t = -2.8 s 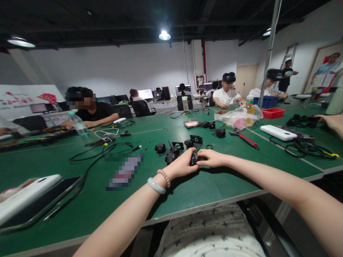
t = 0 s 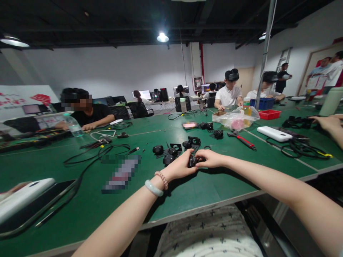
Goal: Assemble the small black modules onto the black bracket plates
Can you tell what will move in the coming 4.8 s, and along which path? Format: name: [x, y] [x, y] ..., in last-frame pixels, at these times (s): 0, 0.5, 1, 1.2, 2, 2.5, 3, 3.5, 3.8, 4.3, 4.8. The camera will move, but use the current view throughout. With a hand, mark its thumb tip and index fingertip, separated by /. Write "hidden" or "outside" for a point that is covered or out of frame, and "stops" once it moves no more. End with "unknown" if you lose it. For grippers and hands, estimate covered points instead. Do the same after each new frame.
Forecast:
right hand: [197, 167]/[197, 162] [198, 166]/[193, 157] [198, 165]/[194, 158] [198, 166]/[194, 159] [198, 166]/[193, 158] [198, 165]/[194, 159] [198, 164]/[194, 160] [196, 160]/[193, 160] [196, 160]/[193, 160] [196, 159]/[194, 161] [198, 163]/[193, 155]

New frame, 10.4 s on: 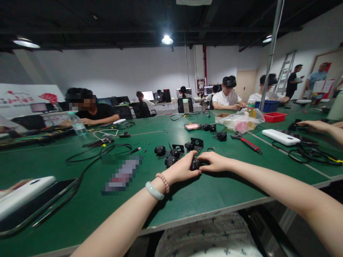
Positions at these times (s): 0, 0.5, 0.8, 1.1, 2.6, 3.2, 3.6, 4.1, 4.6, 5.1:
right hand: [202, 171]/[198, 165] [199, 169]/[196, 160] [200, 168]/[197, 158] [201, 166]/[197, 158] [197, 158]/[196, 162] [196, 155]/[195, 161] [196, 154]/[196, 163] [196, 153]/[197, 161] [201, 167]/[196, 158] [200, 167]/[196, 157]

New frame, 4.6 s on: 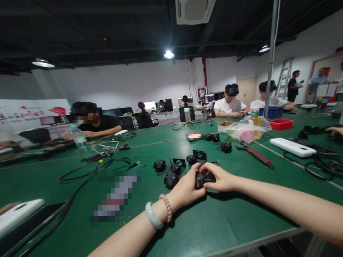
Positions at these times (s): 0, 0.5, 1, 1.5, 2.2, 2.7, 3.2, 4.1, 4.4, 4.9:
right hand: [207, 187]/[201, 175] [206, 186]/[200, 174] [205, 185]/[200, 176] [204, 185]/[199, 176] [204, 184]/[199, 176] [204, 183]/[200, 177] [204, 183]/[201, 176] [204, 180]/[203, 178] [204, 179]/[204, 179] [206, 186]/[204, 178]

